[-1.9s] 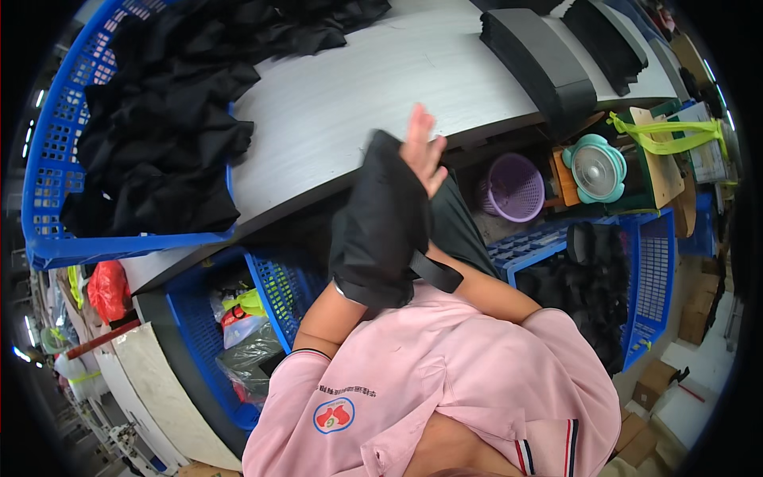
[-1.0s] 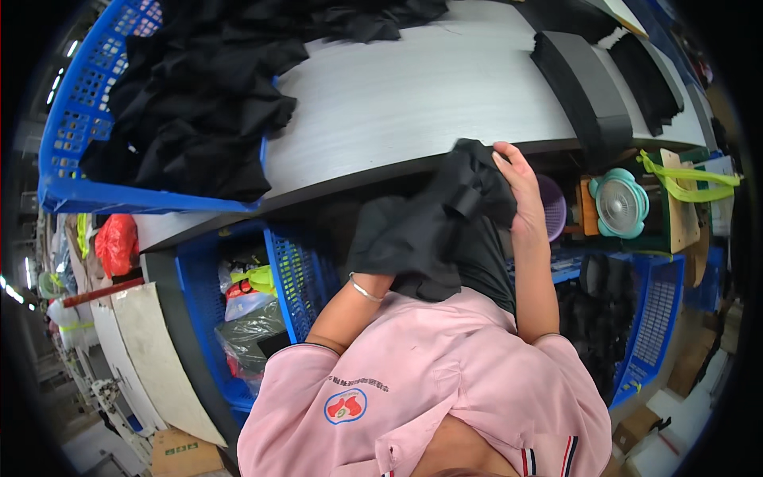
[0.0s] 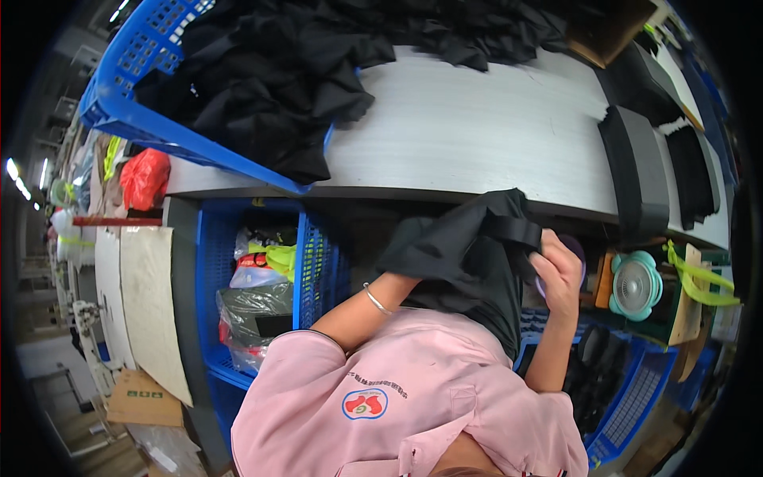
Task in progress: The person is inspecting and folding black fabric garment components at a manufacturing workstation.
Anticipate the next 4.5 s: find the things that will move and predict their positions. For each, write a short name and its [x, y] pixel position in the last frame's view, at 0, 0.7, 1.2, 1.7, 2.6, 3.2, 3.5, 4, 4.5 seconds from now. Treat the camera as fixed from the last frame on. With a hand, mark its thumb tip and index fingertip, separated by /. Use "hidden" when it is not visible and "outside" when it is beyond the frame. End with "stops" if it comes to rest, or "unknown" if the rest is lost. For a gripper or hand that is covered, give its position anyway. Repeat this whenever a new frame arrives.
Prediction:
black fabric pouch with strap: [459, 244] [501, 143] [508, 138] [533, 128] [526, 168] [528, 174] [533, 167] [493, 139] [498, 115]
dark gray insert sheet: [644, 165] [644, 165] [644, 165] [644, 165] [644, 165] [644, 165] [644, 165] [645, 162] [613, 175]
left hand: [466, 242]/[472, 214] [462, 198]/[473, 191] [485, 161]/[485, 139] [546, 206]/[552, 185] [510, 186]/[520, 177] [516, 223]/[542, 192] [512, 215]/[539, 186] [500, 150]/[501, 115] [529, 185]/[532, 158]
right hand: [534, 258]/[530, 248] [585, 110]/[583, 95] [515, 199]/[516, 190] [516, 192]/[526, 185] [548, 201]/[552, 180] [560, 188]/[561, 186] [571, 163]/[566, 152] [631, 184]/[645, 175] [596, 207]/[601, 216]

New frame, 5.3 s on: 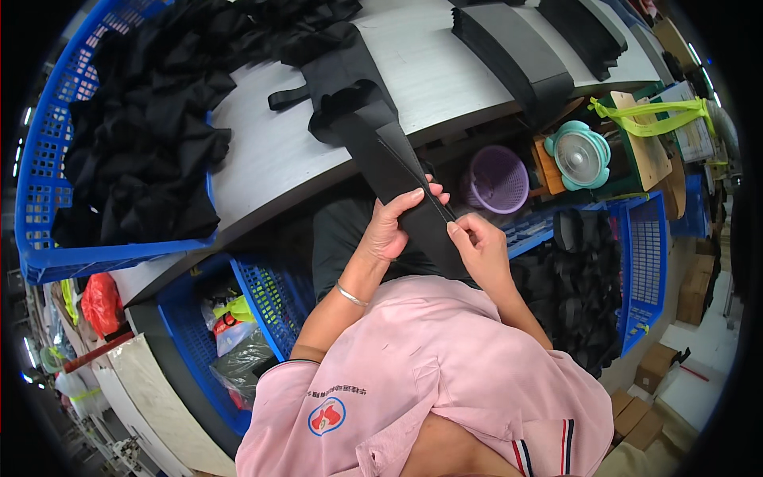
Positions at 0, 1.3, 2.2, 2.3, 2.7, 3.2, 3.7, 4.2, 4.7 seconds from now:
black fabric pouch with strap: [341, 81] [383, 78] [384, 96] [384, 101] [388, 123] [418, 119] [420, 118] [419, 120] [414, 116]
left hand: [419, 192]/[427, 176] [364, 144]/[400, 97] [403, 174]/[439, 146] [395, 176]/[432, 143] [419, 193]/[448, 167] [393, 187]/[376, 138] [400, 187]/[409, 153] [397, 192]/[405, 154] [398, 195]/[399, 153]
right hand: [449, 229]/[456, 231] [430, 181]/[421, 146] [404, 195]/[408, 190] [409, 178]/[415, 180] [404, 175]/[405, 175] [439, 125]/[427, 113] [442, 133]/[424, 123] [443, 131]/[422, 123] [433, 132]/[413, 124]

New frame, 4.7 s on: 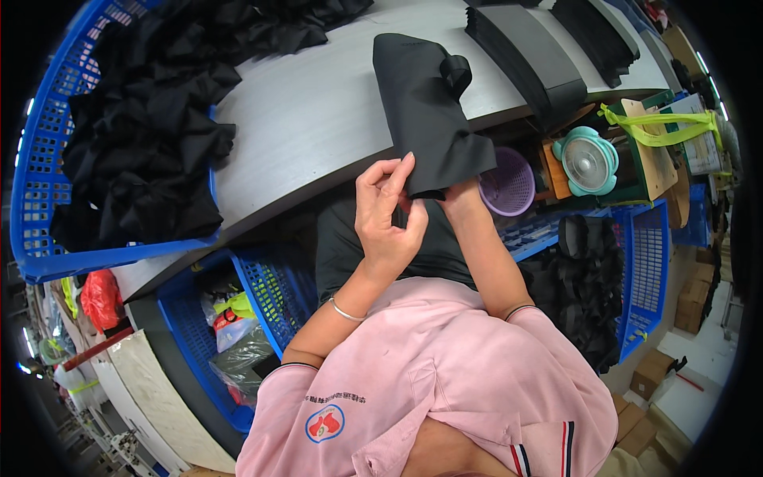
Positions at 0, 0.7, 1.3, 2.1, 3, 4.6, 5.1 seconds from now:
black fabric pouch with strap: [427, 117] [401, 102] [383, 102] [363, 132] [362, 171] [578, 333] hidden
left hand: [409, 199]/[414, 157] [373, 180]/[381, 182] [377, 188]/[381, 187] [397, 140]/[404, 108] [348, 206]/[341, 192] [472, 264]/[475, 235] [453, 256]/[451, 240]
right hand: [446, 134]/[426, 125] [391, 163]/[388, 149] [367, 163]/[362, 142] [365, 197]/[363, 177] [380, 251]/[373, 238] [563, 352]/[564, 351] [538, 421]/[538, 420]

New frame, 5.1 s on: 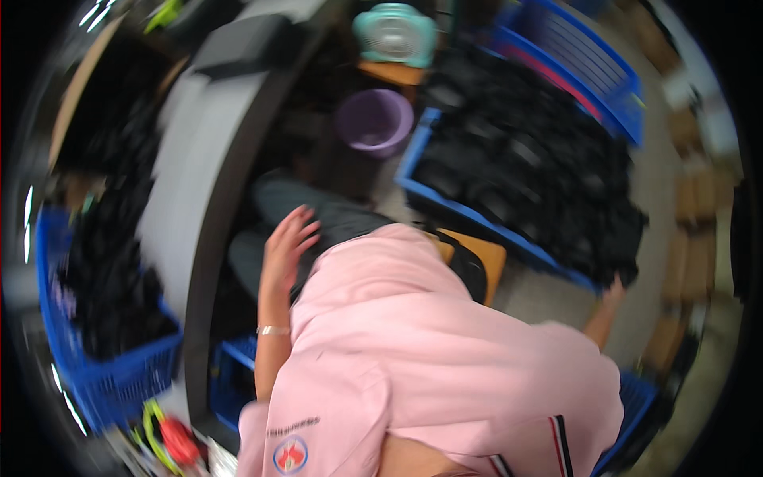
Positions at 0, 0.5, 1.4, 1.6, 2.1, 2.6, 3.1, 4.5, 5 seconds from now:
black fabric pouch with strap: [620, 244] [544, 244] [168, 239] [184, 205] [187, 200] [187, 178] [242, 174] [227, 170] [201, 207]
left hand: [297, 219]/[304, 208] [223, 245]/[216, 237] [203, 256]/[200, 256] [214, 243]/[209, 246] [199, 211]/[184, 206] [206, 192]/[204, 188] [252, 201]/[245, 194] [191, 190]/[201, 187] [168, 203]/[176, 201]
right hand: [609, 269]/[610, 269] [575, 199]/[585, 200] [243, 201]/[224, 183] [215, 208]/[200, 191] [232, 196]/[220, 193] [236, 215]/[226, 212] [219, 145]/[219, 140] [223, 181]/[222, 184] [226, 190]/[223, 159]

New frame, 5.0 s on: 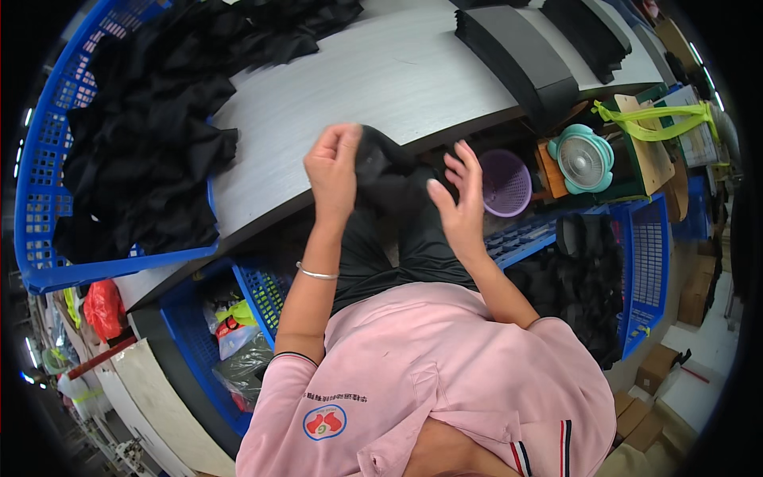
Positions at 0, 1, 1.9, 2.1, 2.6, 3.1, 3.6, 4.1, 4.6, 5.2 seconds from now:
black fabric pouch with strap: [391, 173] [420, 221] [355, 236] [343, 238] [337, 222] [334, 220] [350, 122] [358, 125] [360, 117] [356, 93]
left hand: [356, 128]/[362, 132] [462, 178]/[465, 168] [379, 180]/[364, 155] [366, 192]/[356, 167] [376, 191]/[366, 171] [349, 219]/[346, 202] [348, 183]/[350, 171] [353, 184]/[344, 167] [369, 188]/[361, 178] [357, 140]/[347, 132]
right hand: [429, 185]/[448, 153] [348, 245]/[343, 244] [411, 188]/[407, 174] [419, 196]/[410, 196] [419, 158]/[421, 139] [400, 200]/[406, 199] [400, 62]/[401, 57] [380, 193]/[391, 179] [383, 166]/[382, 158] [394, 126]/[403, 114]

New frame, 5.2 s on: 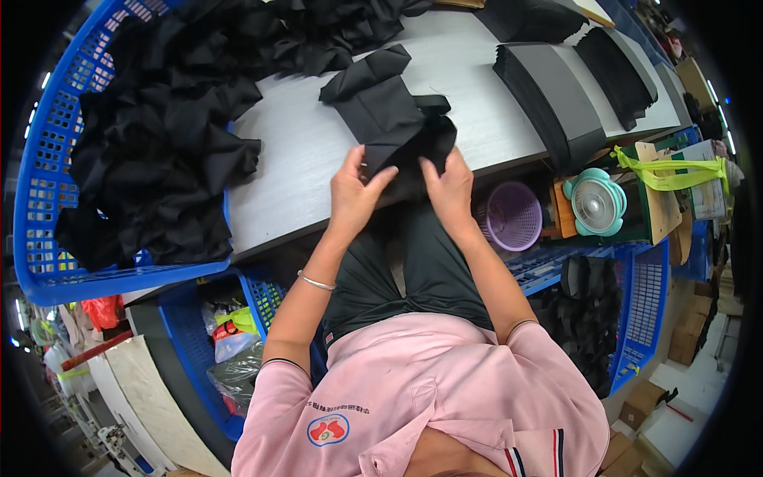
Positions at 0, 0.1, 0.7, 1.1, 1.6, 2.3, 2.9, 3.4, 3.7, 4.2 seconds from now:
black fabric pouch with strap: [391, 123] [387, 127] [411, 150] [420, 159] [425, 158] [409, 134] stops
dark gray insert sheet: [560, 93] [560, 93] [560, 93] [560, 93] [560, 93] [560, 93] [535, 99] [414, 227] [410, 239] [449, 254]
left hand: [384, 170]/[375, 160] [380, 173]/[370, 162] [358, 120]/[362, 121] [334, 94]/[337, 103] [364, 127]/[366, 123] [332, 124]/[321, 105] [454, 223]/[458, 174] [420, 254]/[443, 202] [432, 249]/[440, 230] [393, 244]/[408, 234]
right hand: [424, 160]/[434, 148] [432, 167]/[438, 153] [465, 195]/[464, 182] [489, 195]/[486, 179] [489, 196]/[485, 184] [526, 136]/[542, 120] [538, 160]/[543, 163] [463, 280]/[461, 281] [448, 287]/[464, 266] [501, 285]/[505, 275]

